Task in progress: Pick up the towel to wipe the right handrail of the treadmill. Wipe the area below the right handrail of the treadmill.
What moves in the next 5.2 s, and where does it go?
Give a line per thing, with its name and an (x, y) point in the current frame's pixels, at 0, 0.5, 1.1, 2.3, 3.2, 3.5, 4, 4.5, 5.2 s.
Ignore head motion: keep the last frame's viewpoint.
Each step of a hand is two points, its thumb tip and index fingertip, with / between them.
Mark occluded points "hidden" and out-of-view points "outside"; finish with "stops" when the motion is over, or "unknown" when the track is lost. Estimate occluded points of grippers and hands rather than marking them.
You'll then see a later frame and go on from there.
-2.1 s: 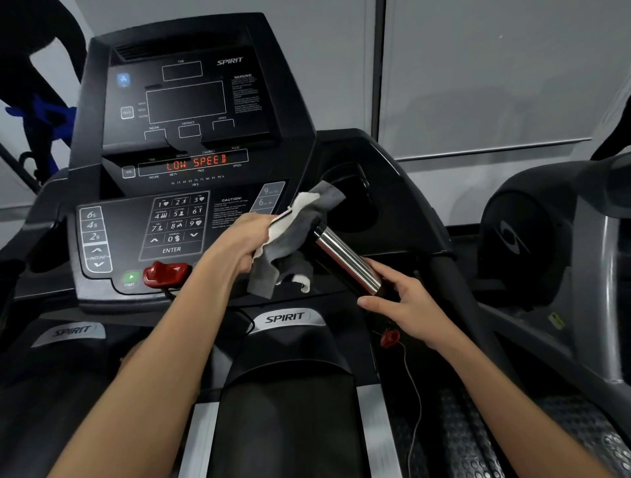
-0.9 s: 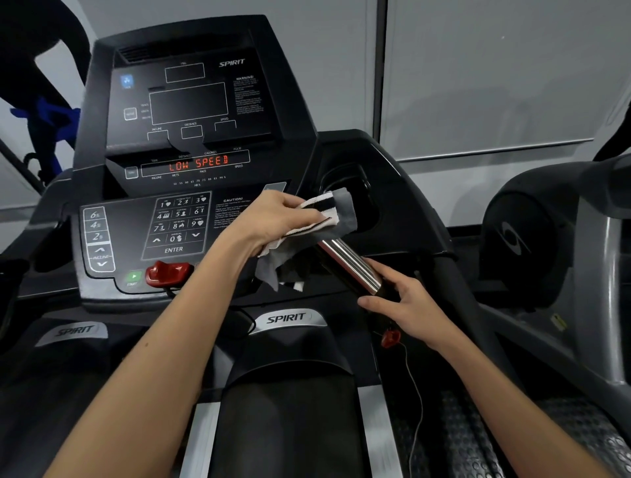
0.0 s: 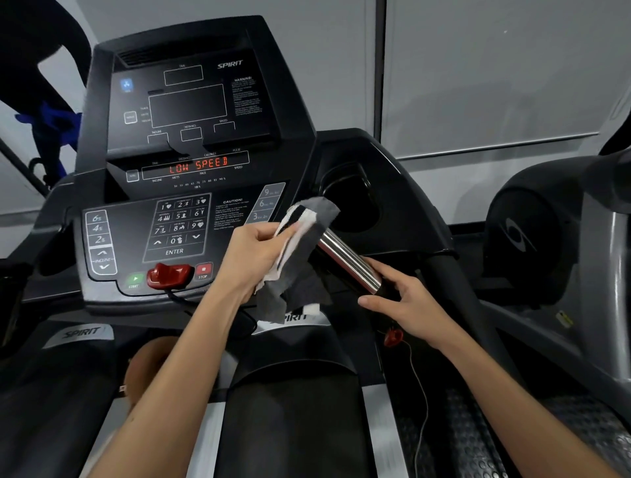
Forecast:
black and white striped towel with gray edging: (294, 254) (312, 249) (353, 269) (332, 236) (364, 285) (318, 247) (354, 280) (348, 252) (455, 238)
left hand: (301, 224)/(305, 238) (310, 222)/(301, 223) (300, 223)/(289, 227) (300, 225)/(299, 215) (300, 225)/(301, 215) (299, 224)/(300, 215) (302, 224)/(301, 215) (300, 226)/(300, 215) (324, 272)/(318, 250)
right hand: (357, 301)/(357, 256) (359, 300)/(359, 251) (368, 244)/(374, 249) (326, 221)/(312, 221) (373, 298)/(354, 282) (327, 256)/(308, 243) (362, 292)/(348, 267) (349, 238)/(335, 238) (467, 230)/(460, 217)

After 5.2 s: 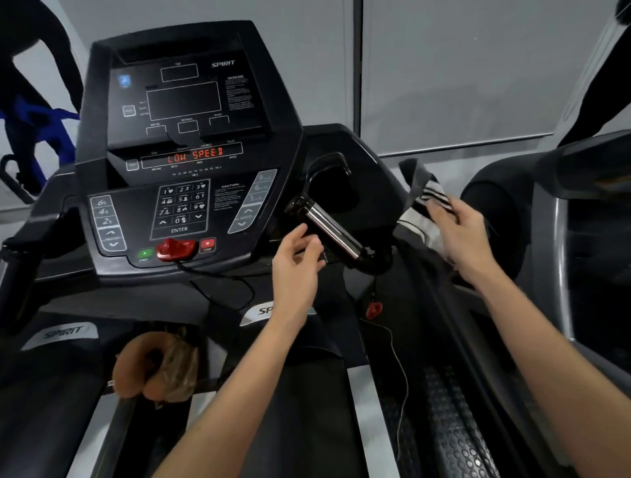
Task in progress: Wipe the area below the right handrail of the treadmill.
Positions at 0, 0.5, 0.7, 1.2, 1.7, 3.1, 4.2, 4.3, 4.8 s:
black and white striped towel with gray edging: (422, 210) (443, 307) (425, 286) (450, 284) (415, 254) (427, 242) (426, 275) (421, 254) (448, 294)
left hand: (316, 239)/(310, 222) (424, 328)/(418, 306) (432, 325)/(435, 309) (455, 325)/(424, 293) (456, 327)/(429, 293) (448, 290)/(416, 264) (452, 324)/(439, 289) (451, 326)/(429, 281) (452, 325)/(423, 282)
right hand: (430, 203)/(425, 192) (450, 313)/(443, 288) (436, 291)/(429, 268) (459, 288)/(442, 286) (423, 250)/(418, 232) (435, 244)/(422, 243) (439, 278)/(428, 257) (431, 254)/(426, 239) (457, 296)/(446, 282)

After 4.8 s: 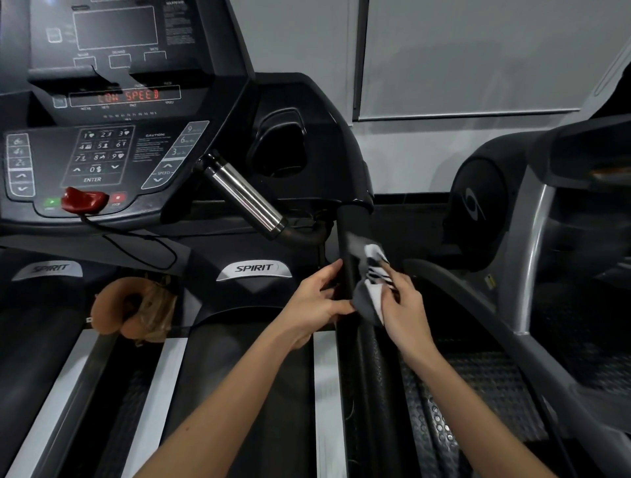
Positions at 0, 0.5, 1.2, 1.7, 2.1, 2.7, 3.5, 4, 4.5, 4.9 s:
black and white striped towel with gray edging: (371, 276) (385, 277) (354, 253) (346, 225) (367, 224) (367, 224) (366, 261) (350, 266) (359, 244) (354, 225)
left hand: (358, 309)/(346, 261) (358, 306)/(344, 262) (358, 301)/(350, 268) (366, 299)/(353, 252) (363, 300)/(345, 249) (365, 299)/(345, 248) (357, 300)/(349, 266) (330, 278)/(332, 257) (367, 252)/(354, 224) (357, 224)/(346, 204)
right hand: (378, 280)/(373, 263) (386, 280)/(373, 275) (369, 256)/(361, 234) (361, 225)/(354, 208) (372, 225)/(362, 221) (375, 223)/(366, 215) (374, 263)/(370, 243) (353, 266)/(353, 237) (390, 237)/(378, 209) (377, 263)/(374, 242)

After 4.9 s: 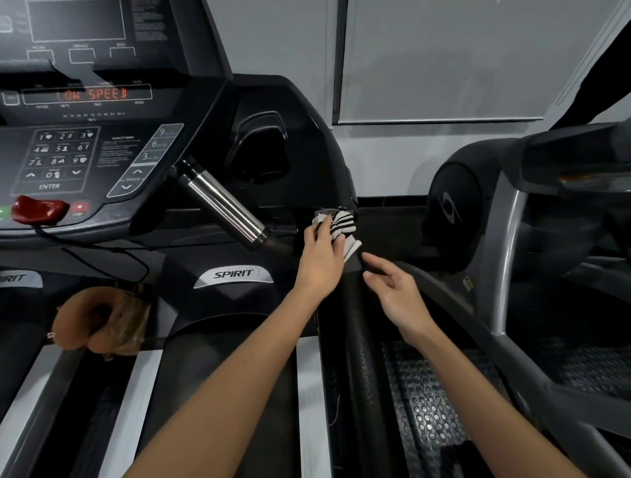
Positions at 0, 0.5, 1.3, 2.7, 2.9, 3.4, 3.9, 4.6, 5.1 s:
black and white striped towel with gray edging: (339, 234) (343, 243) (342, 230) (347, 246) (332, 242) (343, 275) (328, 312) (354, 322) (350, 337)
left hand: (342, 233)/(330, 212) (344, 247)/(331, 225) (340, 234)/(330, 212) (346, 247)/(339, 222) (331, 242)/(325, 226) (344, 279)/(339, 255) (329, 305)/(333, 295) (323, 314)/(336, 285) (320, 341)/(325, 308)
right hand: (363, 273)/(359, 251) (360, 279)/(357, 257) (359, 278)/(358, 256) (360, 279)/(357, 257) (359, 277)/(358, 257) (360, 276)/(359, 257) (366, 278)/(365, 257) (352, 307)/(354, 279) (341, 351)/(343, 316)

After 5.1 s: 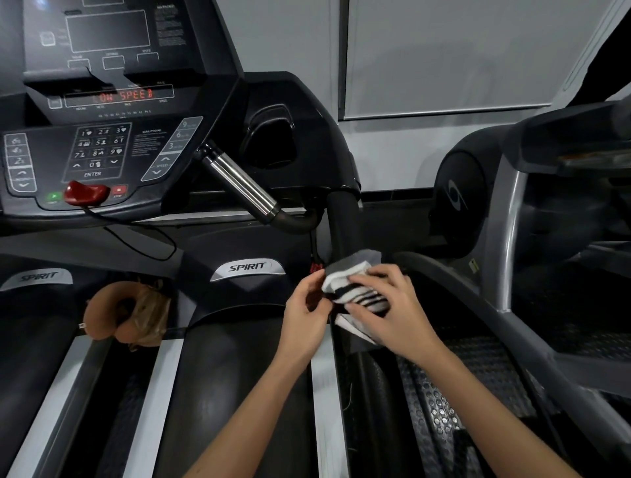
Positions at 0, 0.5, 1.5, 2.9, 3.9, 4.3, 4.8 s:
black and white striped towel with gray edging: (354, 294) (365, 258) (364, 341) (372, 388) (362, 406) (368, 419) outside
left hand: (328, 300)/(332, 271) (343, 305)/(338, 276) (346, 341)/(349, 316) (355, 381)/(352, 341) (354, 435)/(365, 413) (361, 447)/(364, 404) (362, 445)/(353, 393)
right hand: (346, 305)/(348, 276) (366, 261)/(362, 243) (370, 347)/(369, 320) (383, 394)/(384, 359) (373, 417)/(367, 375) (376, 433)/(368, 388) outside/(392, 459)

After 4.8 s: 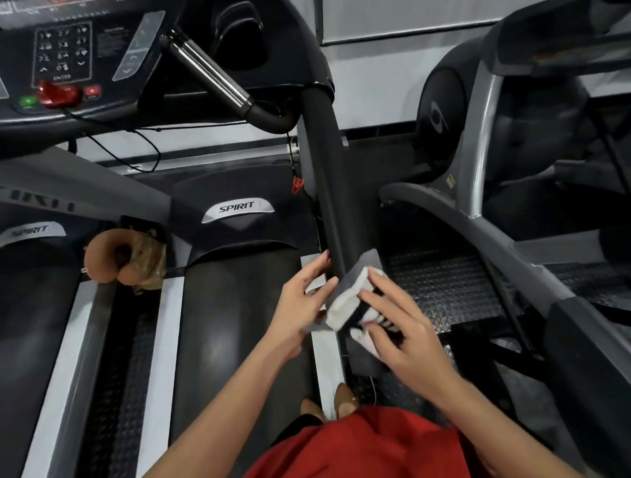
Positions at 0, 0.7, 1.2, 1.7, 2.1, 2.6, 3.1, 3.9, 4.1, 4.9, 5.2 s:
black and white striped towel with gray edging: (357, 307) (364, 298) (385, 280) (337, 265) (357, 259) (360, 299) (344, 311) (338, 311) (353, 279) (363, 259) (352, 278)
left hand: (336, 284)/(329, 251) (336, 286)/(334, 252) (336, 284)/(330, 255) (279, 252)/(277, 231) (374, 285)/(352, 234) (374, 328)/(353, 277) (345, 325)/(346, 304) (339, 303)/(348, 293) (360, 292)/(344, 259) (378, 291)/(359, 238) (361, 326)/(341, 259)
right hand: (364, 317)/(357, 282) (368, 303)/(368, 274) (386, 285)/(368, 281) (340, 252)/(331, 230) (398, 240)/(385, 214) (366, 261)/(366, 232) (367, 261)/(366, 235) (368, 260)/(366, 235) (370, 270)/(364, 237) (407, 231)/(379, 233) (353, 320)/(341, 267)

